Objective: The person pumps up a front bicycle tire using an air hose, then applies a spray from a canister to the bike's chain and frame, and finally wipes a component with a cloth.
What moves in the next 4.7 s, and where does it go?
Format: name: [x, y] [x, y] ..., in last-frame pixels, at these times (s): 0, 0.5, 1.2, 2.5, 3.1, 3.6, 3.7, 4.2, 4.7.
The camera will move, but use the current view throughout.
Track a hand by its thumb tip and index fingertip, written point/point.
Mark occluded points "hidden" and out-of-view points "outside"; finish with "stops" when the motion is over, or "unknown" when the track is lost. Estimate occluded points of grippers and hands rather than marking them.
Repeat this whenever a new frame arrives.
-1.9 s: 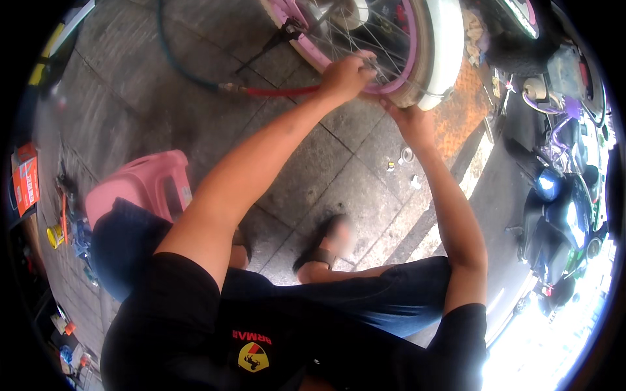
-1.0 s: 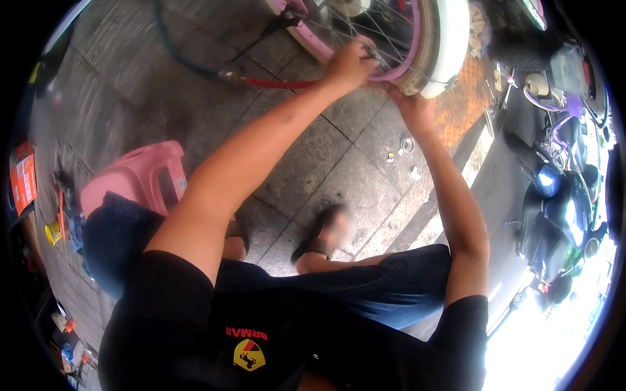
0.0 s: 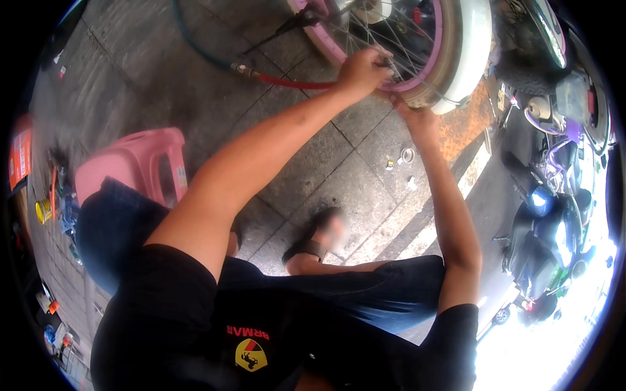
air hose with red end: [254, 74] [257, 74] [250, 73] [207, 103] stops
left hand: [390, 71]/[390, 57] [391, 74]/[390, 59] [393, 75]/[390, 60] [337, 207]/[336, 205] [354, 161]/[355, 157] [381, 74]/[386, 74] [387, 74]/[391, 76] [397, 80]/[401, 77] [392, 81]/[394, 65]
right hand: [395, 97]/[406, 86] [396, 96]/[405, 87] [396, 96]/[408, 86] [396, 94]/[417, 81] [399, 97]/[416, 86] [398, 99]/[423, 86] [398, 100]/[421, 85] [400, 105]/[413, 92] [403, 109]/[408, 90]

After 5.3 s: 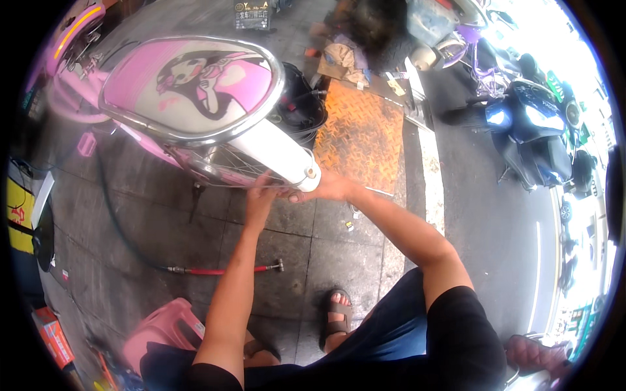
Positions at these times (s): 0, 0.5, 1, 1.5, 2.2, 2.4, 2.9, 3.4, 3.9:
left hand: [279, 186]/[278, 172] [280, 178]/[280, 164] [286, 179]/[282, 166] [276, 181]/[273, 170] [280, 183]/[279, 166] [286, 179]/[283, 166] [212, 246]/[207, 239] [210, 347]/[240, 346] outside/[466, 381]
right hand: [295, 202]/[285, 174] [298, 195]/[290, 169] [307, 189]/[308, 168] [293, 196]/[282, 170] [301, 199]/[295, 175] [322, 191]/[315, 169] [261, 47]/[264, 43] [252, 184]/[281, 125] [466, 253]/[447, 237]

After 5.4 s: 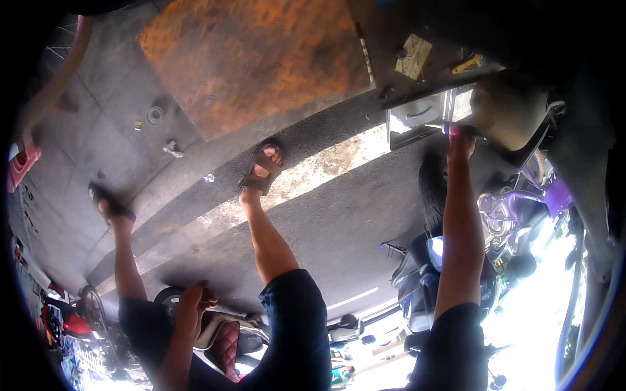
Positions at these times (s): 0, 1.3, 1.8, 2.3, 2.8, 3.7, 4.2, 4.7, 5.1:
small squeeze bottle with white nozzle: [458, 130] [472, 155] [473, 156] [339, 206] [398, 236] [449, 189] [464, 202] [125, 221] hidden
left hand: [198, 283]/[209, 285] [196, 286]/[205, 282] [186, 291]/[196, 285] [285, 233]/[284, 223] [397, 261]/[388, 237] [190, 279]/[193, 276] [184, 284]/[194, 276] [71, 316]/[72, 304] [69, 338]/[68, 331]
right hand: [463, 128]/[471, 127] [467, 144]/[472, 143] [473, 150]/[476, 148] [341, 219]/[336, 201] [399, 254]/[410, 238] [439, 193]/[446, 197] [419, 195]/[424, 194] [111, 248]/[112, 230] unknown

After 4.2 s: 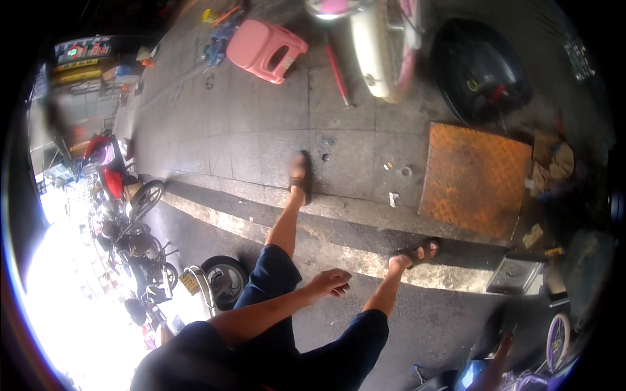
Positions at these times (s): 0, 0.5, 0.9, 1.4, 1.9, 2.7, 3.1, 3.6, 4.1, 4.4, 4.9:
small squeeze bottle with white nozzle: [509, 337] [308, 204] [189, 100] [201, 95] [213, 100] [221, 88] stops
aerosol spray can: hidden [218, 19] [218, 19] [218, 19] [218, 19] [228, 19] [225, 14] [196, 6] outside outside outside
left hand: [346, 276]/[349, 277] [207, 197]/[219, 194] [138, 192]/[144, 189] [141, 132]/[146, 131] [162, 74]/[166, 75] [230, 21]/[230, 20] [225, 21]/[228, 14] [203, 12]/[211, 17] outside [175, 10]/[180, 13] outside
right hand: [489, 319]/[490, 321] [350, 215]/[365, 209] [220, 110]/[233, 100] [234, 118]/[248, 108] [242, 132]/[257, 128] [225, 118]/[231, 122] [227, 97]/[233, 100] [174, 27]/[178, 9] outside outside/[260, 3] outside/[320, 12]

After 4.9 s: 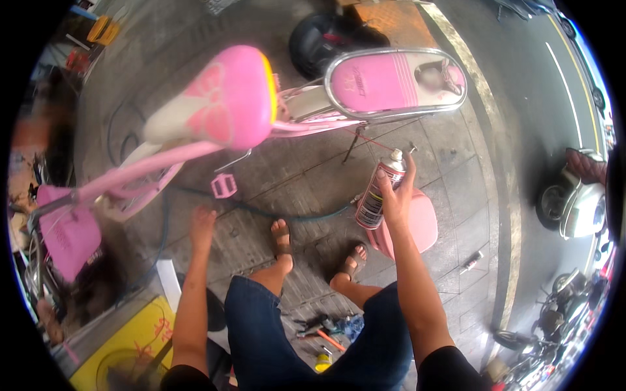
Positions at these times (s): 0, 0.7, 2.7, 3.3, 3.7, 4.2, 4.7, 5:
pink bicycle: [240, 137] [249, 127] [245, 108] [246, 105] [243, 112] [253, 119] [259, 123] [256, 106]
aerosol spray can: [380, 192] [380, 169] [370, 143] [374, 144] [369, 142] [375, 144] [379, 145] [380, 144]
left hand: [213, 215]/[207, 210] [228, 164]/[249, 165] [236, 174]/[239, 171] [253, 171]/[254, 171] [290, 163]/[295, 162] [290, 168]/[297, 163] [270, 175]/[280, 164] [246, 178]/[249, 172]
right hand: [382, 173]/[407, 155] [377, 143]/[401, 127] [364, 114]/[376, 97] [368, 114]/[381, 95] [360, 115]/[374, 95] [367, 112]/[378, 94] [373, 114]/[386, 94] [372, 112]/[383, 92]

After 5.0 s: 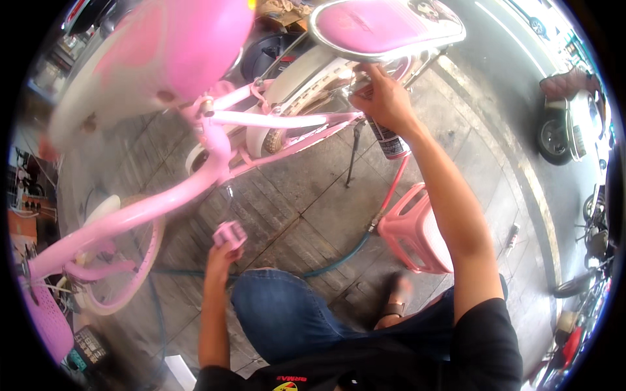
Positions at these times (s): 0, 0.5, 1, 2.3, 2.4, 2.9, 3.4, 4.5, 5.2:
aerosol spray can: [383, 124] [388, 125] [385, 126] [378, 130] [378, 128] [379, 131] [383, 128] [390, 131] [405, 141]
left hand: [230, 243]/[233, 236] [234, 241]/[238, 234] [235, 238]/[239, 236] [196, 252]/[217, 245] [196, 252]/[219, 246] [278, 204]/[289, 198] [209, 250]/[213, 243] [223, 248]/[226, 237] [260, 224]/[265, 212]
right hand: [356, 98]/[359, 70] [361, 95]/[365, 71] [357, 93]/[363, 68] [354, 104]/[363, 77] [354, 103]/[363, 77] [354, 104]/[362, 76] [355, 100]/[362, 72] [361, 104]/[365, 77] [388, 121]/[397, 89]

